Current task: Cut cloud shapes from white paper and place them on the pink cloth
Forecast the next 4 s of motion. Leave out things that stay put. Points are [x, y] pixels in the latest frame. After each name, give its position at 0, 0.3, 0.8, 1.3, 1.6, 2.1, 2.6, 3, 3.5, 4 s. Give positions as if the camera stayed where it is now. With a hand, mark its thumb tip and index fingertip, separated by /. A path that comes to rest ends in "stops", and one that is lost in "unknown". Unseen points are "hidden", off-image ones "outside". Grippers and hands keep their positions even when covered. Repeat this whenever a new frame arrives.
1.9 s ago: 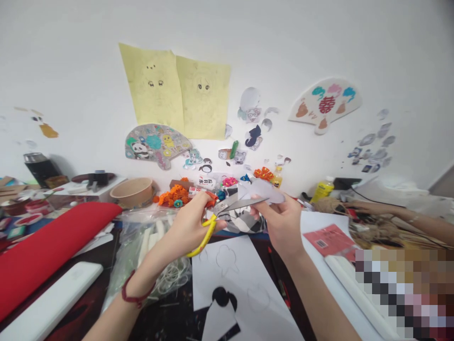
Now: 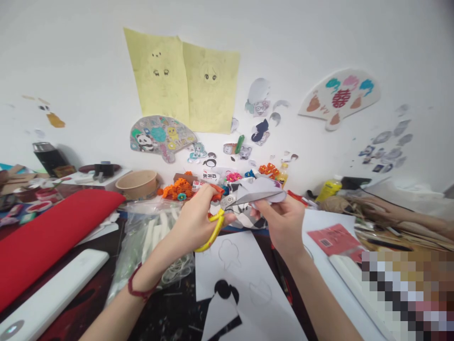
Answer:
white paper cloud cutout: [264, 190] [264, 191] [264, 193] [265, 194] [266, 197] [267, 200] [267, 202] [261, 197] [256, 198] [255, 198]
right hand: [254, 197]/[256, 206] [253, 198]/[255, 208] [254, 198]/[257, 212] [254, 200]/[256, 212] [254, 199]/[255, 210] [251, 201]/[255, 209] [254, 201]/[252, 207] [264, 199]/[263, 203] [256, 202]/[257, 206] [254, 203]/[254, 209]

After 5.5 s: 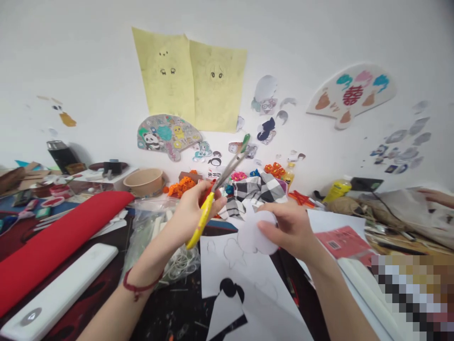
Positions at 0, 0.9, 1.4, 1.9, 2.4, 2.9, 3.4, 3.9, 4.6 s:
scissors with yellow and red handles: [215, 189] [216, 196] [198, 197] [210, 209] [189, 189] [210, 186] [218, 199] [219, 200] [222, 204]
white paper cloud cutout: [258, 232] [250, 206] [255, 214] [255, 215] [245, 197] [272, 194] [273, 194] [266, 197] [266, 201]
left hand: [227, 199]/[218, 198] [239, 202]/[227, 201] [231, 207]/[217, 205] [236, 218]/[228, 208] [227, 198]/[209, 196] [227, 200]/[218, 190] [220, 210]/[208, 198] [224, 215]/[209, 198] [224, 218]/[211, 206]
right hand: [257, 221]/[264, 232] [247, 207]/[248, 212] [253, 216]/[260, 230] [254, 203]/[259, 223] [255, 198]/[242, 200] [262, 196]/[260, 214] [268, 200]/[264, 206] [258, 203]/[253, 207] [254, 208]/[249, 207]

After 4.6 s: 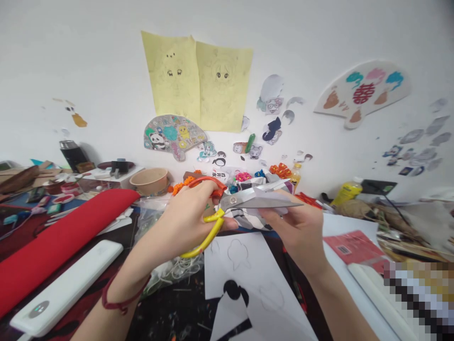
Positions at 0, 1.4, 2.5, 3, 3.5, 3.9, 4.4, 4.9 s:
scissors with yellow and red handles: [227, 203] [228, 205] [233, 205] [234, 206] [236, 206] [238, 209] [241, 210] [245, 213]
white paper cloud cutout: [273, 200] [271, 202] [271, 201] [272, 202] [273, 203] [276, 207] [278, 211] [280, 214]
left hand: [229, 217]/[216, 204] [231, 220]/[216, 205] [235, 218]/[219, 210] [238, 218]/[221, 210] [240, 220]/[221, 212] [245, 223]/[224, 214] [246, 225]/[228, 214] [242, 228]/[229, 219]
right hand: [260, 207]/[255, 205] [261, 209]/[256, 206] [261, 206]/[257, 208] [260, 207]/[256, 213] [261, 207]/[256, 207] [263, 208]/[265, 215] stops

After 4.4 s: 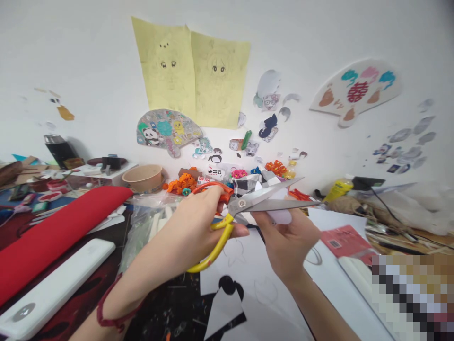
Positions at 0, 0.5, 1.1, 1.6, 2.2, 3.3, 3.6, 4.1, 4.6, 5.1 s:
scissors with yellow and red handles: [236, 207] [240, 209] [193, 174] [215, 188] [213, 186] [217, 186] [210, 195] [221, 193] [227, 189] [243, 201]
white paper cloud cutout: [273, 207] [275, 210] [266, 203] [247, 213] [250, 189] [277, 176] [259, 186] [253, 207] [267, 194] [277, 193]
left hand: [241, 222]/[223, 211] [237, 224]/[224, 216] [215, 177]/[203, 203] [237, 199]/[226, 223] [241, 199]/[223, 197] [237, 191]/[229, 190] [239, 196]/[226, 194] [237, 206]/[224, 204] [238, 201]/[222, 196] [246, 214]/[235, 208]
right hand: [256, 206]/[258, 209] [258, 207]/[260, 210] [256, 202]/[254, 212] [262, 206]/[240, 206] [242, 206]/[238, 210] [270, 186]/[266, 197] [251, 198]/[252, 217] [239, 211]/[239, 213] [265, 189]/[257, 196] [272, 192]/[264, 199]

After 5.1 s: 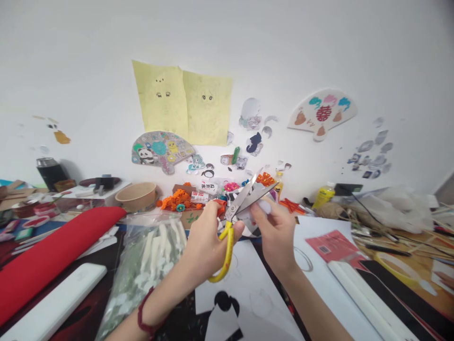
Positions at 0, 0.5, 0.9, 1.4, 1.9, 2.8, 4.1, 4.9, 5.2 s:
scissors with yellow and red handles: [231, 213] [231, 213] [232, 213] [231, 214] [231, 212] [230, 211] [235, 215] [238, 217] [239, 218]
white paper cloud cutout: [258, 204] [254, 208] [254, 209] [254, 209] [257, 209] [267, 209] [289, 202] [292, 196] [286, 187]
left hand: [234, 224]/[224, 219] [238, 221]/[225, 222] [239, 220]/[224, 224] [238, 222]/[223, 226] [236, 220]/[221, 225] [234, 220]/[220, 223] [236, 223]/[222, 227] [239, 226]/[224, 230] [240, 228]/[226, 230]
right hand: [253, 203]/[248, 210] [245, 208]/[240, 213] [245, 209]/[241, 218] [245, 209]/[241, 219] [250, 209]/[248, 220] [257, 204]/[255, 212] [270, 200]/[268, 205] [278, 196]/[282, 210] [282, 192]/[283, 195]

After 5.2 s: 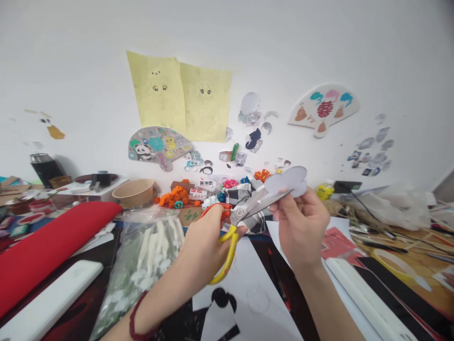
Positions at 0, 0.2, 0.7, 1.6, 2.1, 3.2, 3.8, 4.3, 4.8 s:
scissors with yellow and red handles: [237, 215] [236, 215] [236, 216] [208, 198] [199, 200] [199, 199] [194, 195] [221, 204] [227, 208]
white paper cloud cutout: [285, 184] [287, 185] [285, 186] [266, 191] [232, 207] [247, 199] [237, 214] [252, 205] [252, 208]
left hand: [237, 225]/[223, 228] [237, 224]/[223, 228] [238, 223]/[223, 227] [215, 206]/[209, 211] [225, 210]/[212, 207] [224, 206]/[213, 204] [217, 198]/[209, 202] [229, 213]/[220, 216] [235, 218]/[225, 220]
right hand: [281, 189]/[282, 192] [281, 190]/[281, 194] [279, 189]/[276, 191] [267, 190]/[264, 195] [242, 202]/[245, 222] [239, 206]/[238, 208] [226, 214]/[225, 223] [244, 202]/[239, 211] [244, 204]/[245, 219]

